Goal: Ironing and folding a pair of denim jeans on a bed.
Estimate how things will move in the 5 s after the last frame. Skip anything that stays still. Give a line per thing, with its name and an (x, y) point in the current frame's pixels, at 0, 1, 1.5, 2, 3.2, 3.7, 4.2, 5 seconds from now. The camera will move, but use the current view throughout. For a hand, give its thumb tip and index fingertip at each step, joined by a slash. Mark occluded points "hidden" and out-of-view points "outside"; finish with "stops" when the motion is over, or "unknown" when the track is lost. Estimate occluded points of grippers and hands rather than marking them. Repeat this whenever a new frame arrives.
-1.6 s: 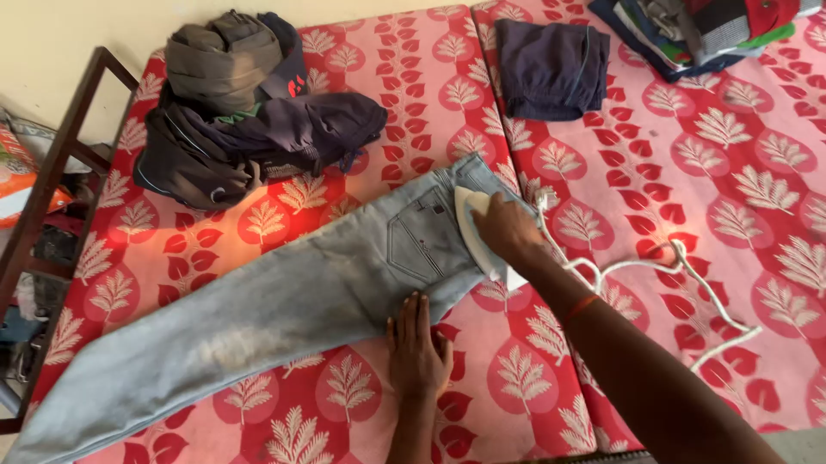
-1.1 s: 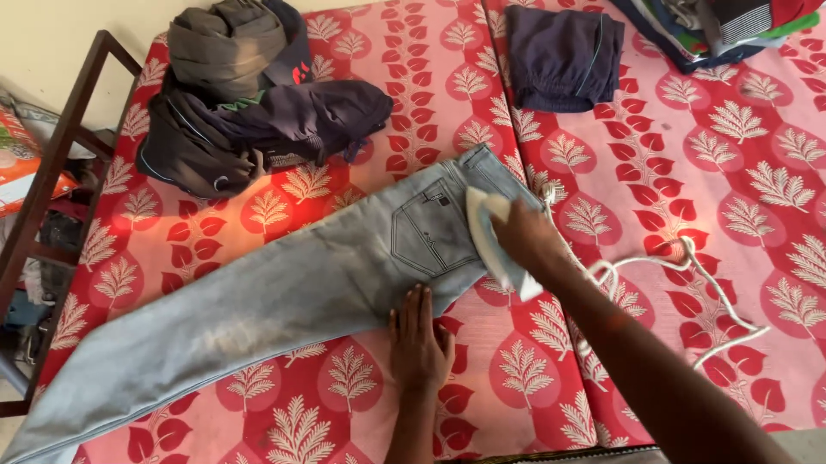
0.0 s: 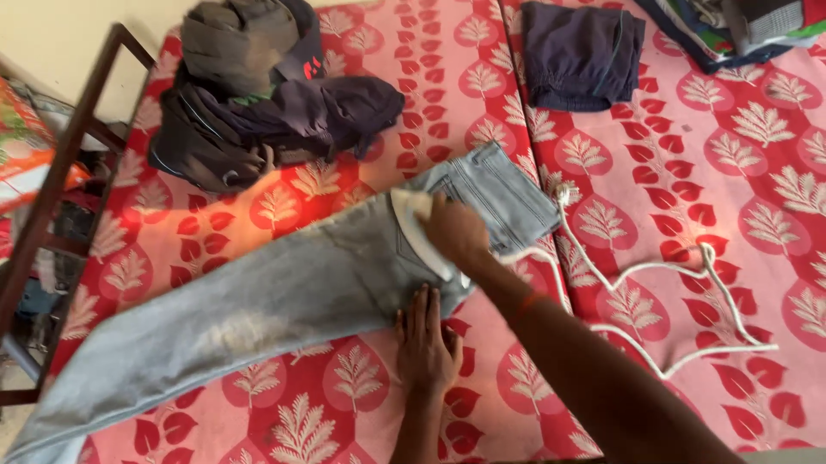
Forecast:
light blue denim jeans: (329, 278) (329, 278) (329, 278) (329, 278) (341, 269) (350, 256) (350, 271) (356, 254)
white and blue clothes iron: (426, 235) (506, 228) (487, 304) (387, 351) (383, 357) (396, 340) (644, 271) (678, 253)
left hand: (449, 330)/(430, 288) (446, 327)/(430, 288) (442, 321)/(428, 287) (145, 379)/(119, 399) (213, 344)/(204, 316) (191, 345)/(178, 315) (197, 336)/(186, 348) (301, 294)/(296, 299)
right hand: (416, 205)/(440, 198) (502, 199)/(528, 196) (515, 273)/(520, 299) (368, 333)/(394, 321) (366, 338)/(392, 329) (386, 318)/(412, 303) (689, 272)/(669, 272) (575, 238)/(605, 238)

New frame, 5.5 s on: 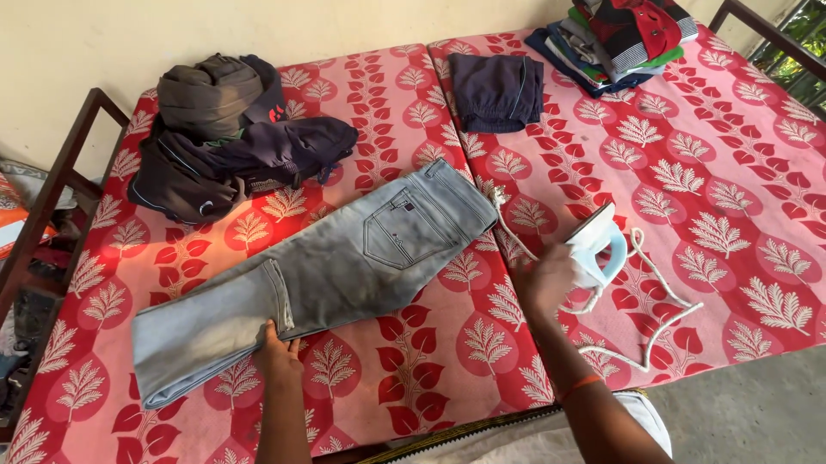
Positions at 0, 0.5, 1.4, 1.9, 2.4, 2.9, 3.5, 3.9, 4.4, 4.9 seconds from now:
light blue denim jeans: (320, 268) (325, 268) (446, 228) (443, 226) (409, 257) (409, 262) (432, 251) (435, 239) (435, 243) (428, 236)
left hand: (269, 319)/(268, 323) (275, 326)/(278, 321) (359, 335)/(332, 318) (362, 356)/(332, 331) (186, 445)/(162, 439) outside (358, 361)/(305, 333) (342, 360)/(310, 338) (332, 349)/(306, 327) (329, 339)/(291, 312)
right hand: (520, 258)/(547, 248) (449, 233)/(451, 241) (430, 268)/(441, 259) (396, 260)/(398, 249) (294, 285)/(280, 295) (282, 365)/(267, 364) (375, 295)/(345, 318) (365, 290)/(365, 274) (373, 302)/(380, 284) (326, 328)/(327, 285)

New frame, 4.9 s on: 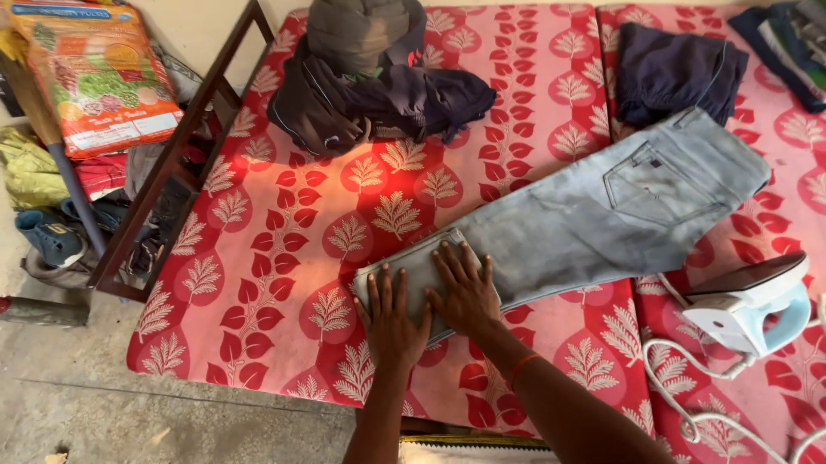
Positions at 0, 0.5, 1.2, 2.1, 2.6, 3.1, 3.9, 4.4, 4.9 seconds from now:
white and blue clothes iron: (751, 308) (751, 308) (744, 270) (466, 288) (472, 282) (473, 281) (450, 328) (420, 305) (409, 318)
left hand: (429, 303)/(400, 267) (427, 302)/(395, 267) (396, 318)/(367, 283) (391, 325)/(366, 286) (389, 328)/(364, 286) (390, 330)/(366, 287) (390, 329)/(365, 285) (388, 325)/(366, 285) (378, 316)/(365, 284)
right hand: (427, 291)/(437, 250) (529, 262)/(564, 229) (761, 272)/(775, 270) (446, 277)/(463, 283) (458, 265)/(477, 270) (457, 257)/(475, 263) (432, 304)/(445, 310) (404, 293)/(421, 297) (393, 303)/(415, 304)

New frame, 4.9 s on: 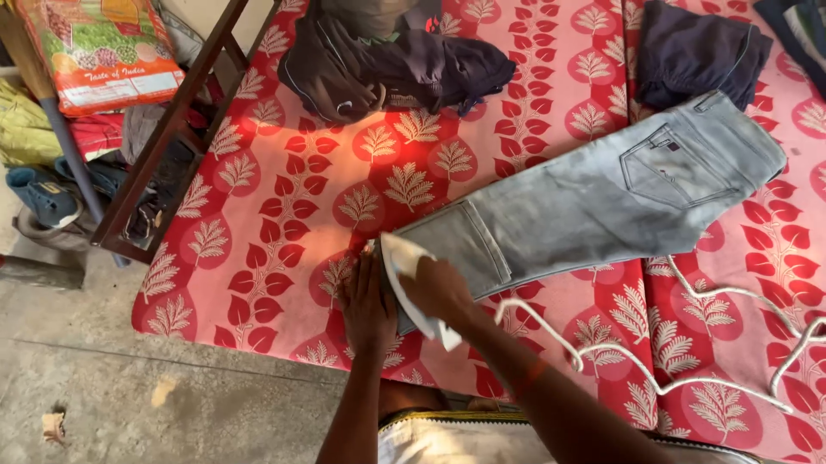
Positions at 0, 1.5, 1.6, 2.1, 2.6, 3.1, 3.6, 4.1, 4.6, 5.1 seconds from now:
white and blue clothes iron: (416, 289) (395, 276) (401, 286) (412, 292) (422, 273) (457, 279) (460, 261) (480, 266) (487, 249) (485, 249)
left hand: (386, 285)/(373, 253) (369, 279)/(359, 257) (374, 279)/(363, 257) (376, 277)/(369, 262) (381, 281)/(374, 258) stops
right hand: (401, 273)/(422, 275) (383, 271)/(405, 267) (385, 271)/(406, 269) (394, 257)/(416, 260) (409, 249)/(429, 252) (441, 244)/(464, 248) (450, 238)/(472, 245) (469, 242)/(493, 244) (472, 229)/(494, 234) (474, 231)/(498, 230)

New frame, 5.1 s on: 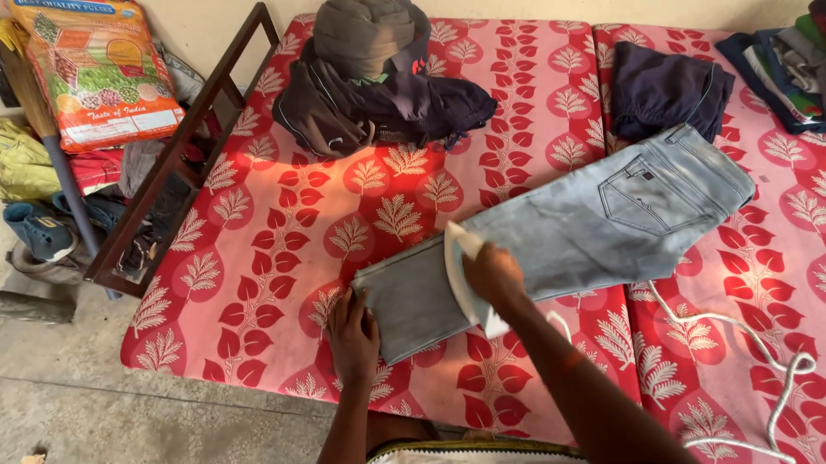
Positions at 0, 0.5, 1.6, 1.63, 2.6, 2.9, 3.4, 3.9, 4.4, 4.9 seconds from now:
white and blue clothes iron: (474, 276) (473, 278) (429, 319) (431, 326) (395, 312) (394, 313) (408, 324) (443, 294) (498, 318) (669, 303)
left hand: (367, 313)/(364, 291) (368, 313)/(364, 291) (369, 313)/(363, 292) (369, 312)/(362, 291) (370, 310)/(359, 287) (368, 311)/(358, 288) (372, 310)/(358, 285) (373, 310)/(359, 286) (371, 310)/(359, 284) (386, 315)/(355, 292)
right hand: (462, 258)/(486, 257) (466, 259)/(482, 269) (416, 295)/(436, 298) (415, 300)/(437, 299) (384, 298)/(411, 292) (382, 299)/(404, 293) (393, 302)/(416, 299) (429, 259)/(448, 262) (522, 304)/(519, 290) (720, 306)/(688, 310)

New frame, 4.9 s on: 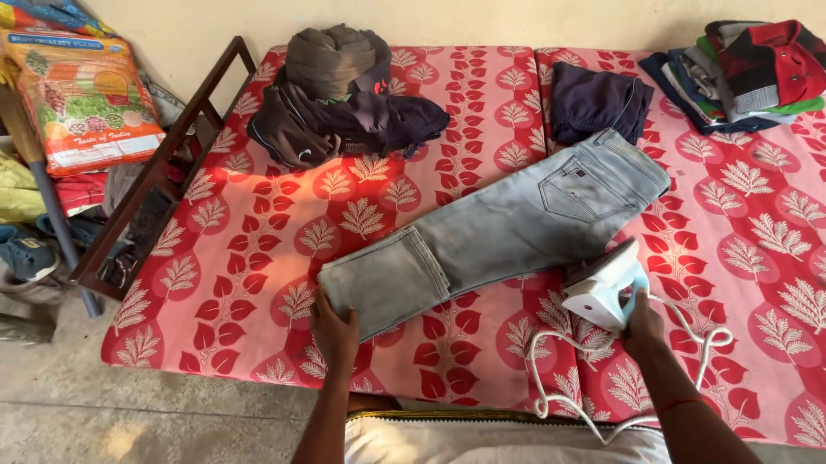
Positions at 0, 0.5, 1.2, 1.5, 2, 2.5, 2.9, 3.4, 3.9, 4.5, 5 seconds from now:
light blue denim jeans: (501, 232) (479, 245) (432, 265) (446, 245) (449, 241) (444, 260) (453, 264) (457, 259) (453, 258) stops
left hand: (350, 307)/(321, 287) (316, 318)/(311, 320) (345, 226)/(332, 220) (396, 249)/(376, 245) (388, 315)/(355, 281) (350, 333)/(333, 297) (366, 329)/(353, 297) (389, 321)/(382, 298) (391, 287)/(370, 254) (389, 288)/(366, 257) (380, 303)/(364, 270)
right hand: (644, 288)/(622, 295) (602, 277)/(628, 273) (491, 306)/(501, 299) (483, 313)/(491, 308) (495, 266)/(494, 278) (489, 298)/(504, 309) (430, 276)/(442, 276) (455, 269)/(462, 263) (409, 287)/(419, 249) (462, 277)/(476, 248) (614, 308)/(629, 318)

